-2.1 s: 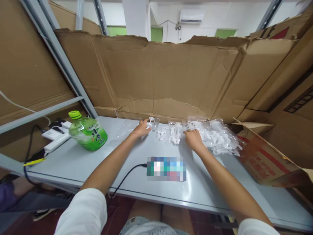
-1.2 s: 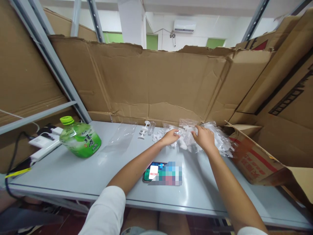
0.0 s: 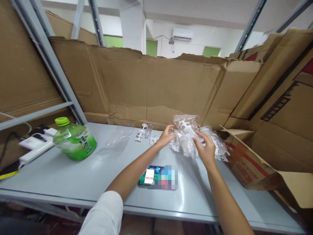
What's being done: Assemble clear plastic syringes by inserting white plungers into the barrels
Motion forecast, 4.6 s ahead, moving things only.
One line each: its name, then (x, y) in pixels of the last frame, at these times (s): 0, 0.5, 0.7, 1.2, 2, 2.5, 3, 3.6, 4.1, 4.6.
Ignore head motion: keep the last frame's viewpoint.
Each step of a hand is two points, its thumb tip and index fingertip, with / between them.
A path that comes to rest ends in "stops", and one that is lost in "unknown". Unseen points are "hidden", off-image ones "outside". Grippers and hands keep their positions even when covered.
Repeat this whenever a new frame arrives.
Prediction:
clear plastic bag: (186, 129) (168, 122) (170, 121) (176, 126) (176, 140) (176, 143) (173, 147) (181, 139) (193, 131) (190, 129)
clear syringe barrel: (189, 129) (174, 135) (180, 138) (188, 137) (181, 144) (181, 146) (174, 150) (167, 141) (156, 123) (156, 122)
white plunger with collar: hidden hidden hidden (199, 143) (192, 148) (193, 146) (189, 146) (182, 142) (145, 130) (151, 136)
small white nozzle cap: hidden hidden hidden hidden hidden hidden (158, 153) (152, 141) (164, 115) (159, 110)
left hand: (178, 134)/(175, 126) (160, 114)/(165, 114) (158, 112)/(166, 111) (149, 120)/(147, 113) (153, 134)/(151, 137) (153, 145)/(159, 142) (155, 153)/(163, 149) (152, 144)/(154, 143) (144, 134)/(146, 126) (153, 137)/(152, 132)
right hand: (195, 138)/(195, 133) (185, 144)/(194, 131) (188, 143)/(188, 135) (197, 142)/(197, 145) (189, 147)/(191, 145) (191, 148)/(190, 144) (190, 149)/(187, 143) (199, 143)/(196, 138) (204, 139)/(214, 136) unknown

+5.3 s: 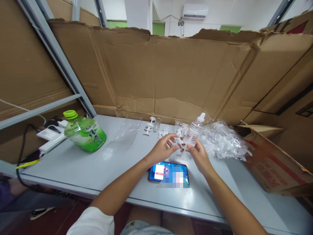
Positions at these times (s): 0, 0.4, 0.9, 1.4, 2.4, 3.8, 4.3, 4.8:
clear syringe barrel: (194, 133) (176, 147) (174, 148) (175, 147) (177, 143) (167, 126) (186, 147) (186, 147)
white plunger with collar: (186, 147) (185, 161) (184, 159) (185, 161) (188, 156) (195, 135) (205, 144) (205, 143)
small white nozzle cap: (201, 118) (167, 135) (165, 136) (167, 135) (167, 132) (147, 121) (170, 148) hidden
left hand: (179, 146)/(179, 137) (167, 133)/(175, 132) (170, 137)/(172, 137) (169, 136)/(174, 134) (171, 133)/(174, 129) (153, 122)/(151, 120) (175, 149)/(177, 143) (177, 154)/(182, 138)
right hand: (187, 144)/(185, 139) (180, 158)/(176, 152) (178, 158)/(175, 156) (180, 158)/(177, 157) (178, 155)/(180, 148) (204, 141)/(200, 133) (206, 142)/(203, 136) (201, 141)/(202, 133)

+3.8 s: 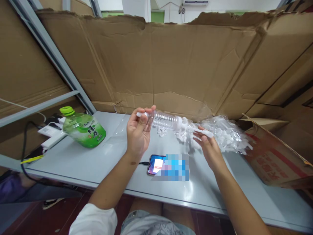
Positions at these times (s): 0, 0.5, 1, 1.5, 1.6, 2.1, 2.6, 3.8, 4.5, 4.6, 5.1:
clear syringe barrel: (165, 121) (184, 142) (185, 142) (180, 146) (181, 149) (179, 134) (184, 142) (183, 139) (186, 135) (187, 136) (193, 141)
white plunger with collar: (194, 129) (204, 139) (204, 137) (196, 132) (194, 130) (199, 128) (201, 127) (201, 127) (205, 125) stops
small white nozzle cap: (143, 116) (168, 142) hidden hidden hidden hidden hidden hidden hidden hidden hidden
left hand: (148, 116)/(147, 115) (173, 144)/(176, 137) (176, 148)/(181, 132) (187, 154)/(181, 154) (191, 162)/(179, 165) (179, 139)/(178, 137) (184, 156)/(179, 152) (187, 148)/(184, 146) (181, 144)/(173, 142) (182, 146)/(174, 145) (187, 156)/(184, 164)
right hand: (203, 135)/(199, 128) (205, 136)/(202, 131) (200, 136)/(201, 128) (186, 131)/(184, 128) (186, 133)/(181, 130) (191, 122)/(193, 118) (192, 125)/(192, 121) (195, 123)/(195, 121) (205, 116)/(202, 118) (204, 117)/(202, 120) (207, 119)/(202, 119)

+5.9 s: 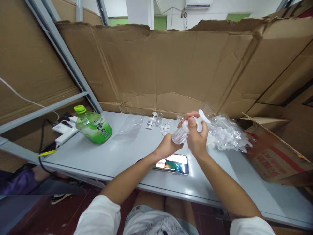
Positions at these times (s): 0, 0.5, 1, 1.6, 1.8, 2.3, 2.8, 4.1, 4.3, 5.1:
clear syringe barrel: (180, 134) (170, 140) (177, 142) (182, 152) (184, 150) (193, 136) (194, 140) (192, 141) (191, 142) (179, 139)
white plunger with collar: (195, 123) (183, 129) (192, 138) (200, 144) (202, 143) (210, 134) (210, 137) (207, 139) (207, 139) (191, 135)
left hand: (182, 145)/(179, 145) (177, 151)/(167, 151) (171, 149)/(171, 145) (178, 163)/(171, 167) (173, 157)/(170, 166) (160, 131)/(161, 126) (160, 132)/(162, 132) (159, 132)/(161, 132) (159, 132)/(163, 128) (187, 149)/(186, 129)
right hand: (191, 118)/(189, 117) (186, 135)/(180, 120) (184, 146)/(183, 132) (189, 154)/(185, 144) (193, 152)/(187, 143) (200, 135)/(197, 131) (199, 138)/(198, 135) (198, 139)/(196, 136) (197, 139)/(196, 136) (184, 137)/(182, 133)

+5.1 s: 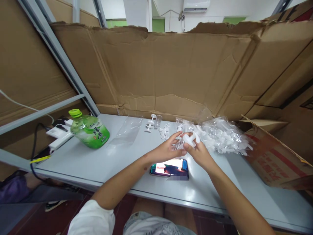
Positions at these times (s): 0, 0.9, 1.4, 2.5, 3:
clear syringe barrel: (179, 144) (167, 140) (164, 144) (145, 124) (146, 123)
white plunger with collar: (191, 139) (180, 132) (188, 132) (187, 160) (177, 159)
left hand: (187, 154)/(186, 132) (174, 148)/(171, 137) (163, 151)/(163, 143) (146, 129)/(142, 121) (148, 129)/(145, 120)
right hand: (183, 142)/(182, 137) (173, 131)/(169, 131) (187, 129)/(180, 130) (191, 146)/(181, 164) (178, 144)/(172, 161)

